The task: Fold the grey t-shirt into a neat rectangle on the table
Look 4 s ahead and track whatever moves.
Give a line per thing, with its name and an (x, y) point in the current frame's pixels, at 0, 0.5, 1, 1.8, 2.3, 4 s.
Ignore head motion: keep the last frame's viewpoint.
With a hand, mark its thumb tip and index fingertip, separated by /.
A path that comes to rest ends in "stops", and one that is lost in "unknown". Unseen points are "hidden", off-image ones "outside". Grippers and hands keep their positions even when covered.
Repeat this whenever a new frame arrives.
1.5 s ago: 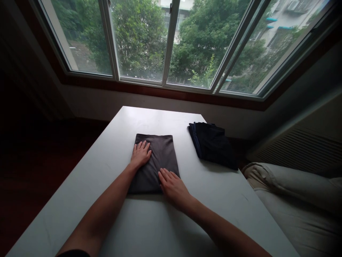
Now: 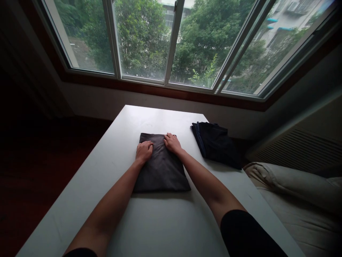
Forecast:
folded grey t-shirt: (160, 161) (160, 161) (160, 161) (160, 161) (160, 161) (254, 123)
left hand: (151, 146)/(152, 143) (143, 142)/(147, 142) (144, 142)/(147, 142) (166, 179)/(169, 170) (146, 196)/(158, 180) (283, 70)/(264, 86)
right hand: (164, 141)/(164, 136) (171, 155)/(171, 146) (159, 180)/(157, 166) (174, 193)/(172, 174) (186, 193)/(177, 186) unknown

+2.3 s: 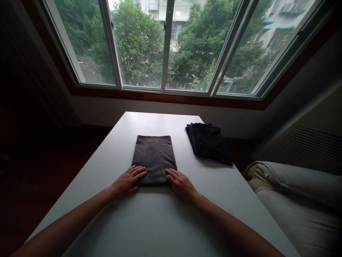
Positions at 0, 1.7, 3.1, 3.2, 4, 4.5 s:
folded grey t-shirt: (154, 158) (226, 119) (212, 143) stops
left hand: (138, 187)/(148, 173) (220, 77)/(216, 89) (161, 168)/(162, 160) (160, 170)/(160, 160) (158, 171)/(159, 163) unknown

